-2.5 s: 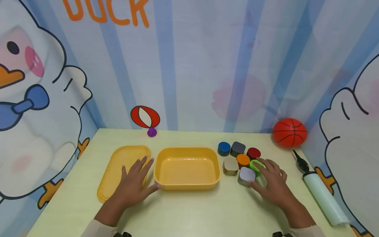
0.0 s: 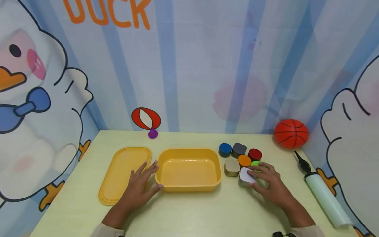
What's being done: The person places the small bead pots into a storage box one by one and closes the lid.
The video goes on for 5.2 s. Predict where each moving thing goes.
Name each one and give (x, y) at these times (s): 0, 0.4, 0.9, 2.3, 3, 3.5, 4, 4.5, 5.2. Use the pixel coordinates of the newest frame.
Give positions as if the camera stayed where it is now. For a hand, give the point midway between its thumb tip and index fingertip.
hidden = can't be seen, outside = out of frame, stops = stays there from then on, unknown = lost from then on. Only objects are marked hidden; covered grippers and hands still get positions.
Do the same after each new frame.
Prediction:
lavender square bead pot: (247, 176) (249, 169) (241, 159) (197, 154) (181, 159) (173, 164) (170, 164) stops
right hand: (243, 173) (245, 167) (238, 157) (197, 152) (182, 156) (174, 160) stops

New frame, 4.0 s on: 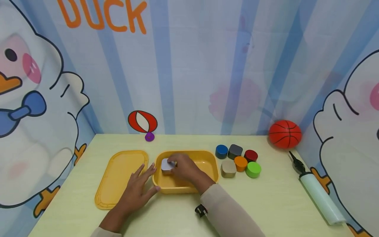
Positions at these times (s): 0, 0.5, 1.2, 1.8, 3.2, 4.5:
right hand: (170, 162) (169, 162) (170, 162) (171, 160) (207, 154) (225, 160)

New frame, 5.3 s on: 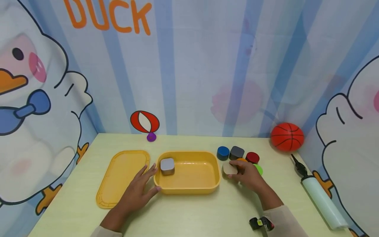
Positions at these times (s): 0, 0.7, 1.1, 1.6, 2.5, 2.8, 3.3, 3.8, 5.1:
beige square bead pot: (229, 170) (229, 162) (223, 156) (210, 154) (187, 169) (181, 173) (177, 177) (175, 178) (168, 178)
right hand: (225, 166) (225, 158) (220, 153) (209, 151) (187, 165) (181, 169) (177, 173) (176, 173) (173, 171)

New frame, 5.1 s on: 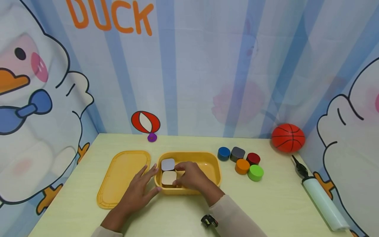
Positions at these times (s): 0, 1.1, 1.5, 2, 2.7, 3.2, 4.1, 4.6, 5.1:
right hand: (174, 171) (182, 166) (192, 161) (206, 156) (222, 151) (228, 147) (233, 148) stops

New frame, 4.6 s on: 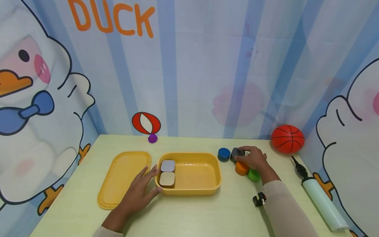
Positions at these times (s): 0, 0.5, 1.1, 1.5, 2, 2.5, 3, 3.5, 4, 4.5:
dark gray square bead pot: (237, 155) (238, 153) (236, 146) (227, 147) (215, 150) (204, 154) (194, 160) (186, 164) (184, 166) (183, 167)
right hand: (233, 150) (234, 149) (232, 143) (224, 144) (213, 147) (203, 151) (193, 157) (185, 160) (183, 162) (182, 163)

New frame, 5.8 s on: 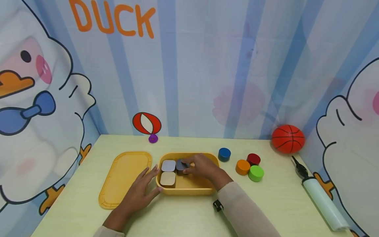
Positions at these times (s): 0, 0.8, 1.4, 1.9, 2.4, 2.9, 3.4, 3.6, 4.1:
right hand: (182, 163) (198, 154) (219, 144) (220, 150) stops

